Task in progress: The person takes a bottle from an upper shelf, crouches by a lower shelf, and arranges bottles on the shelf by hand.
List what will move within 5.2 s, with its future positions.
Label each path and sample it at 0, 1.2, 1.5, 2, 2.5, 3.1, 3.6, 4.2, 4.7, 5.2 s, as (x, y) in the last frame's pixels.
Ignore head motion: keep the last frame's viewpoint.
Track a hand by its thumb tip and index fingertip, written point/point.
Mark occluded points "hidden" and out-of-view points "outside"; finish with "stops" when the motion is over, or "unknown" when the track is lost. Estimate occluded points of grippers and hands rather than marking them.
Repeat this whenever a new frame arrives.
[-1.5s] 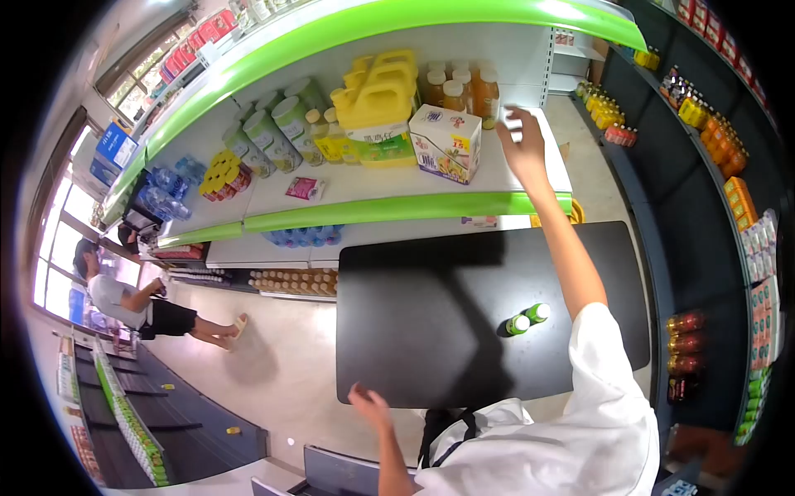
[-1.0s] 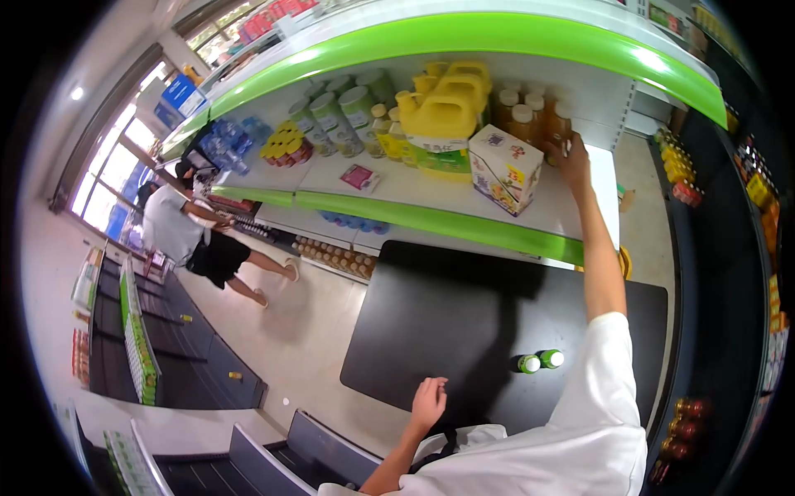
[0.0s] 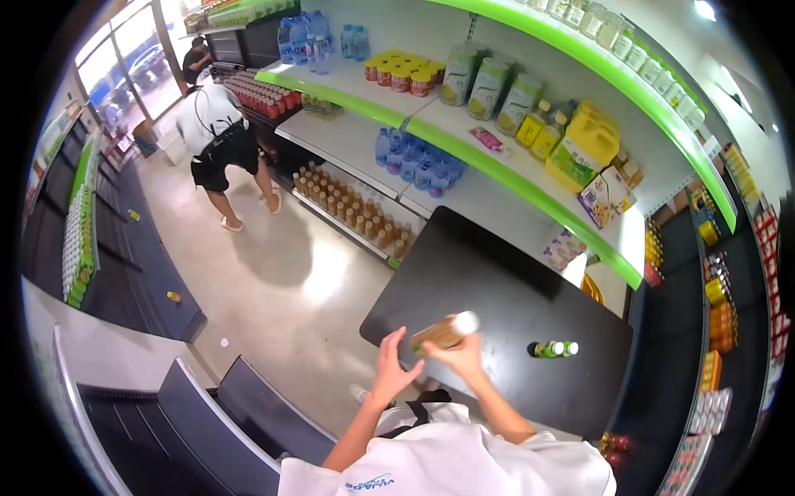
amber tea bottle with white cap: (443, 332) (318, 249) (324, 225) (319, 201) (338, 216) (342, 206) (357, 213) (352, 208) stops
left hand: (422, 361)/(402, 330) (318, 272)/(315, 249) (319, 244)/(327, 230) (315, 217)/(317, 204) (333, 224)/(334, 216) (341, 215)/(345, 205) (352, 224)/(357, 214) (351, 217)/(355, 207) (348, 213)/(352, 208) (346, 213)/(351, 209)
right hand: (426, 346)/(439, 327) (305, 258)/(320, 246) (312, 231)/(329, 225) (310, 211)/(323, 207) (334, 219)/(342, 222) (337, 211)/(344, 208) (351, 218)/(360, 216) (348, 208)/(356, 208) stops

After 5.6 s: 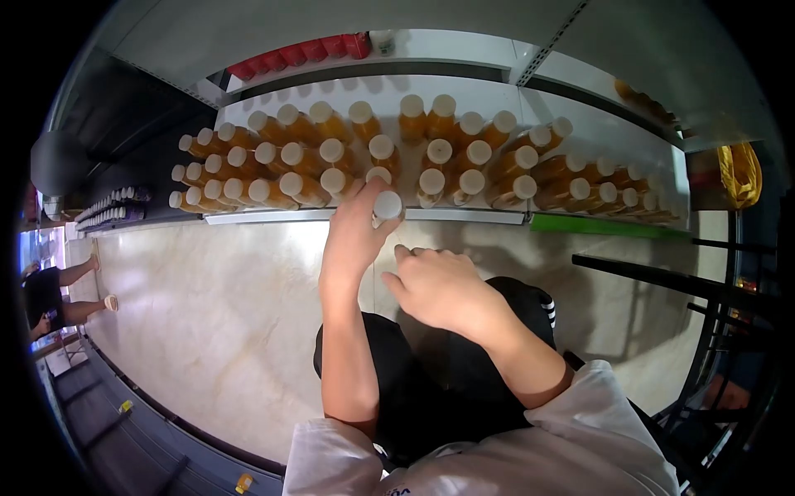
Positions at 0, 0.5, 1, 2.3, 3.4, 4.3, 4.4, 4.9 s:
amber tea bottle with white cap: (386, 208) (402, 198) (406, 202) (378, 234) (384, 238) (379, 218) (382, 213) (391, 194)
amber tea bottle with white cap: (412, 118) (412, 118) (412, 118) (365, 129) (361, 115) stops
amber tea bottle with white cap: (384, 154) (384, 154) (384, 154) hidden (364, 155) stops
left hand: (397, 220)/(388, 196) (412, 208)/(400, 182) (406, 214)/(399, 187) (390, 246)/(363, 229) (391, 256)/(371, 232) (386, 239)/(365, 216) (386, 231)/(366, 207) (398, 211)/(382, 185)
right hand: (390, 278)/(411, 271) (386, 299)/(397, 278) (443, 245)/(446, 243) (359, 159)/(363, 130) (369, 195)/(383, 169) (352, 180)/(376, 165) (349, 168)/(376, 156) (355, 153)/(393, 150)

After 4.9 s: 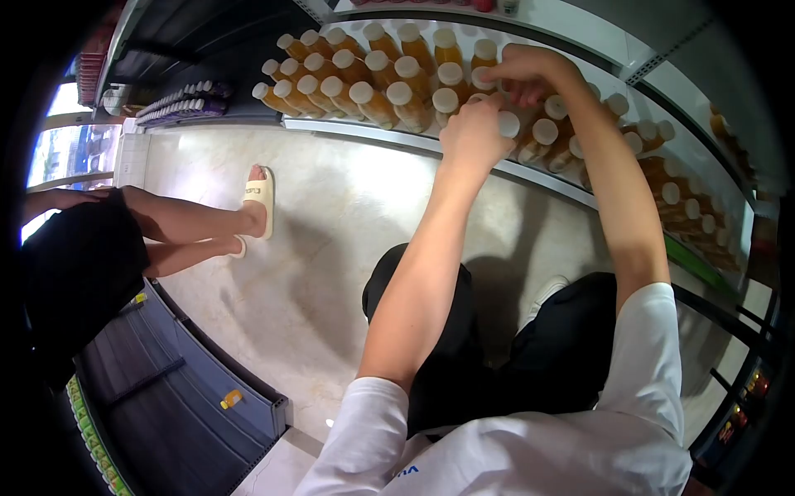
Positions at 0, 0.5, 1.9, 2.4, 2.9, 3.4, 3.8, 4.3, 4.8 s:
amber tea bottle with white cap: (506, 128) (513, 122) (522, 99) (432, 123) hidden hidden hidden hidden hidden
left hand: (509, 145)/(499, 116) (516, 136)/(506, 105) (523, 104)/(524, 72) (414, 143)/(414, 131) (307, 188)/(316, 169) (277, 170)/(291, 157) (245, 204)/(251, 197) (252, 204)/(257, 196) (292, 193)/(294, 184)
right hand: (478, 79)/(513, 92) (484, 71)/(515, 84) (517, 52)/(525, 53) (399, 27)/(411, 31) (279, 102)/(293, 94) (282, 99)/(294, 78) (279, 96)/(283, 79) (261, 85)/(269, 75) (282, 71)/(291, 60)

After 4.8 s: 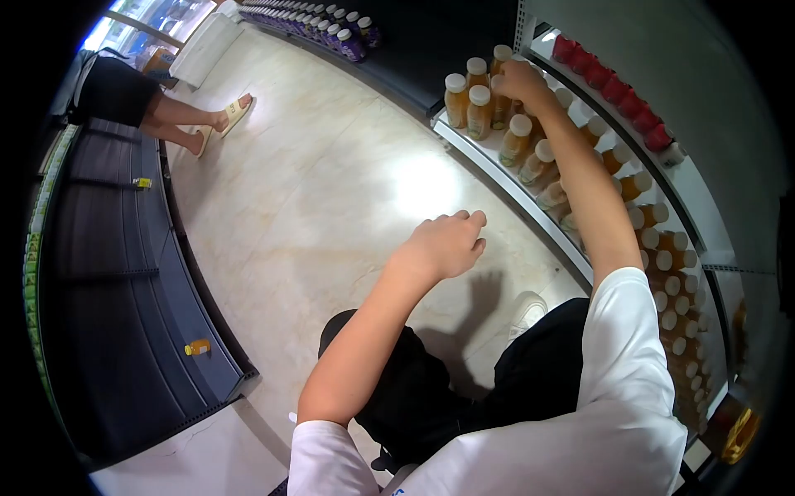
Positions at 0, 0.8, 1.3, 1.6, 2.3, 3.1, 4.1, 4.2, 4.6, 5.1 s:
amber tea bottle with white cap: hidden (523, 93) (514, 81) (513, 82) hidden hidden (499, 76) stops
amber tea bottle with white cap: (532, 112) (532, 112) (532, 112) (532, 112) (532, 112) (532, 112) (527, 108) (525, 107) (517, 106) (515, 107)
left hand: (479, 242)/(474, 227) (479, 241)/(475, 223) (468, 229)/(463, 216) (469, 225)/(464, 213) (471, 223)/(466, 210) (472, 219)/(465, 207) (468, 229)/(462, 213) stops
right hand: (494, 85)/(504, 79) (523, 76)/(535, 65) (511, 74)/(523, 58) (510, 73)/(521, 57) (493, 55)/(504, 42) (489, 54)/(500, 44) (519, 104)/(532, 89) (516, 103)/(529, 88) (510, 98)/(521, 83) (509, 96)/(522, 85)

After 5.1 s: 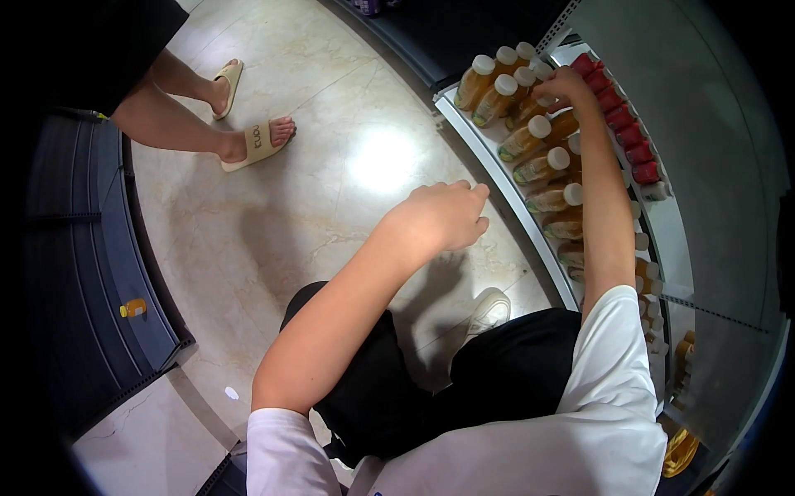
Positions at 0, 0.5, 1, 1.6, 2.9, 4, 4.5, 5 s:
amber tea bottle with white cap: (524, 139) (524, 139) (522, 140) (514, 122) stops
amber tea bottle with white cap: hidden hidden hidden hidden (554, 117) (554, 101) (559, 94) (559, 94)
amber tea bottle with white cap: (542, 167) (542, 167) (542, 167) (542, 167) (542, 167) (542, 167) (540, 167) (528, 145)
right hand: (532, 95)/(544, 88) (535, 92)/(547, 83) (536, 134)/(539, 117) (524, 115)/(529, 96) (560, 104)/(568, 97) (559, 89)/(560, 79) (553, 162)/(564, 150) (536, 146)/(547, 127)

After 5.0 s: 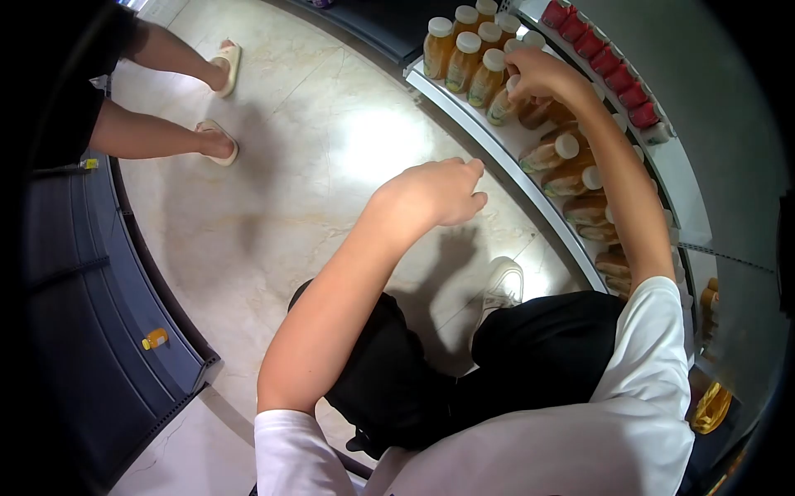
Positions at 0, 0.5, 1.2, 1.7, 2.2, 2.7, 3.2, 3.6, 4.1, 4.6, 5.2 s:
amber tea bottle with white cap: (506, 102) (523, 107) stops
amber tea bottle with white cap: (535, 113) (535, 113) (572, 112) (562, 89) stops
amber tea bottle with white cap: hidden (582, 106) (582, 106) (582, 106) (582, 106) (584, 107) (563, 81) (560, 73) stops
left hand: (482, 195)/(470, 176) (509, 153)/(505, 139) (548, 55)/(559, 45) (543, 72)/(549, 59) (547, 79)/(552, 61) (546, 85)/(547, 61) stops
right hand: (514, 100)/(522, 78) (557, 86)/(553, 62) (553, 99)/(561, 82) (539, 85)/(537, 62) (553, 73)/(553, 58) (578, 87)/(591, 84) (562, 74)/(555, 64) (550, 68)/(554, 61) (548, 68)/(555, 59) (547, 69)/(551, 56) (547, 69)/(550, 56)

